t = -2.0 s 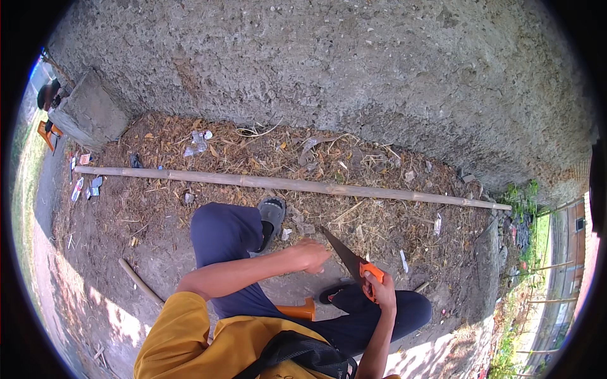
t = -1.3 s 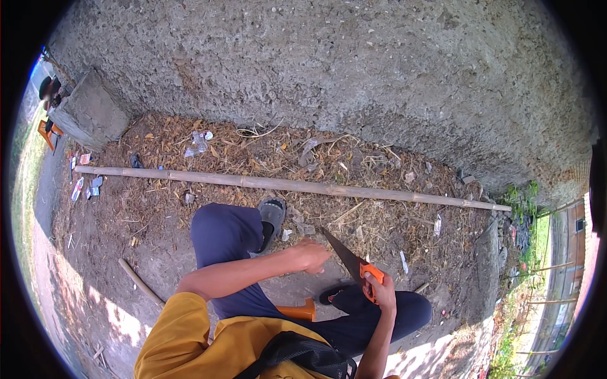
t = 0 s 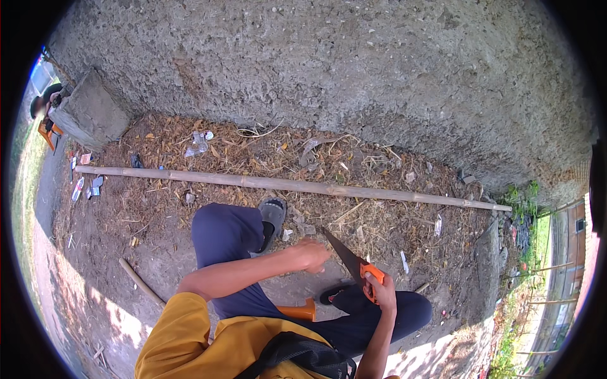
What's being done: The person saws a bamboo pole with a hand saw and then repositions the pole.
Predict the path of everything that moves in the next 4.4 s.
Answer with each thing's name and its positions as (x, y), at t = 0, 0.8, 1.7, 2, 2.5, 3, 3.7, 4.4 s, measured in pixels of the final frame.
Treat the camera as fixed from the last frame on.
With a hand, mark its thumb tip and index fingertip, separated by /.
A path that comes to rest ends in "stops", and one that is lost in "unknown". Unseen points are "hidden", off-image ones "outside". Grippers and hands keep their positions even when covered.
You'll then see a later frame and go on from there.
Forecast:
hand saw with orange handle: (355, 264) (354, 265) (404, 272) (397, 269) (363, 263) (364, 266) (385, 221) (368, 218)
left hand: (320, 269)/(321, 255) (320, 269)/(320, 254) (317, 269)/(317, 254) (315, 268)/(314, 253) (320, 268)/(318, 254) (319, 264)/(319, 251) (321, 193)/(311, 183) (320, 190)/(310, 183)
right hand: (367, 272)/(367, 275) (368, 272)/(366, 275) (363, 272)/(362, 272) (361, 271)/(361, 273) (366, 271)/(367, 279) (365, 274)/(364, 277) (362, 283)/(362, 285) (365, 284)/(367, 288)

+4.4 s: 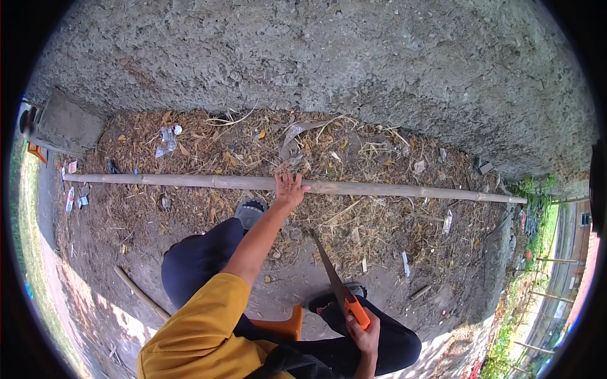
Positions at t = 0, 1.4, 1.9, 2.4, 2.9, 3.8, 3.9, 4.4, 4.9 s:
hand saw with orange handle: (340, 288) (341, 288) (348, 289) (333, 282) (293, 269) (282, 263) stops
long bamboo pole: (273, 184) (275, 185) (291, 180) (257, 180) (257, 180) (272, 183) (274, 183) (278, 185) (270, 192)
left hand: (308, 183)/(297, 173) (317, 193)/(316, 184) (343, 194)/(347, 176) (277, 233)/(275, 228) (263, 293)/(274, 266) (226, 290)/(230, 265) (226, 294)/(229, 269) (224, 294)/(226, 268) (225, 292)/(224, 267)
right hand: (349, 315)/(352, 317) (350, 318)/(351, 320) (357, 311)/(359, 303) (329, 302)/(338, 295) (270, 309)/(272, 296) (344, 198)/(348, 177) (347, 198)/(349, 176) (350, 194)/(352, 177) (346, 200)/(346, 182)

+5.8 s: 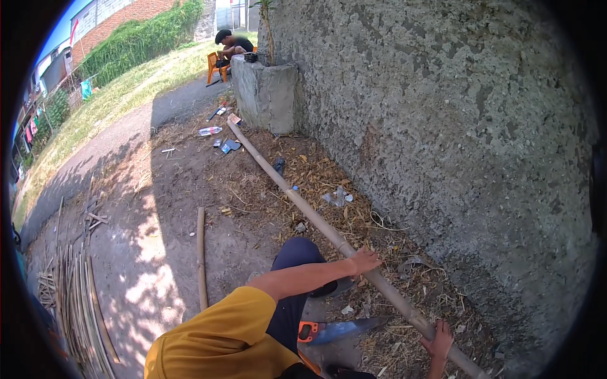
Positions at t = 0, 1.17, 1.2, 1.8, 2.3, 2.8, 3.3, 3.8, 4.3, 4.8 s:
long bamboo pole: (374, 276) (409, 275) (409, 271) (418, 276) (417, 272) (418, 275) (410, 267) (407, 261) (407, 258) (405, 256)
left hand: (351, 277)/(383, 258) (393, 266)/(412, 256) (396, 264)/(416, 253) (398, 253)/(419, 243) (391, 241)/(410, 232) (391, 240)/(409, 235) (384, 238)/(401, 232) (393, 252)/(409, 238) stops
right hand: (422, 338)/(436, 325) (463, 337)/(470, 327) (465, 337)/(472, 326) (468, 333)/(477, 323) (462, 326)/(473, 316) (461, 328)/(472, 319) (456, 320)/(468, 311) (462, 330)/(471, 319) stops

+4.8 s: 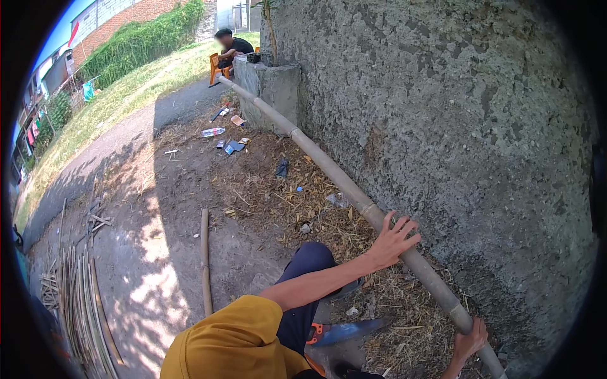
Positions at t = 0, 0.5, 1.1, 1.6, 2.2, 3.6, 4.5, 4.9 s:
long bamboo pole: (412, 257) (404, 259) (383, 263) (375, 277) (365, 277) (313, 222) (312, 215) (315, 220)
left hand: (400, 252)/(417, 237) (390, 251)/(408, 236) (369, 255)/(386, 242) (365, 257)/(373, 255) (356, 261)/(363, 259) (334, 227)/(338, 209) (66, 168)/(52, 154) (63, 173)/(44, 153)
right hand: (467, 331)/(474, 319) (457, 327)/(462, 317) (428, 322)/(433, 317) (410, 328)/(415, 323) (397, 325)/(403, 318) (357, 294)/(365, 279) stops

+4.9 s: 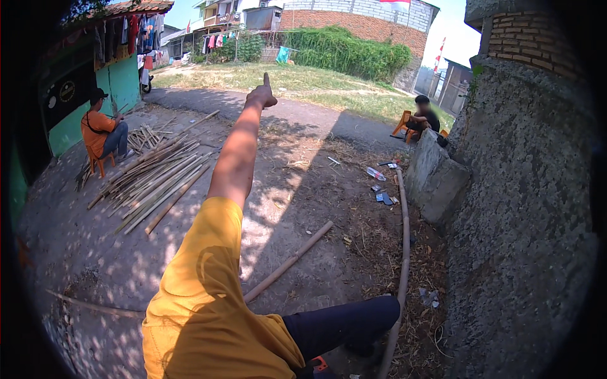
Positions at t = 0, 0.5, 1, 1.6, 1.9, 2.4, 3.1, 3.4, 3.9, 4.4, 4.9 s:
long bamboo pole: (402, 294) (401, 296) (397, 292) (393, 306) (379, 352) (378, 369) outside outside stops
left hand: (271, 100)/(262, 71) (279, 111)/(277, 108) (322, 314)/(332, 316) (338, 301)/(336, 315) (379, 300)/(380, 295) outside outside outside outside unknown
right hand: (374, 365)/(386, 362) (371, 368)/(382, 365) (369, 373)/(379, 371) outside outside outside outside outside outside outside outside

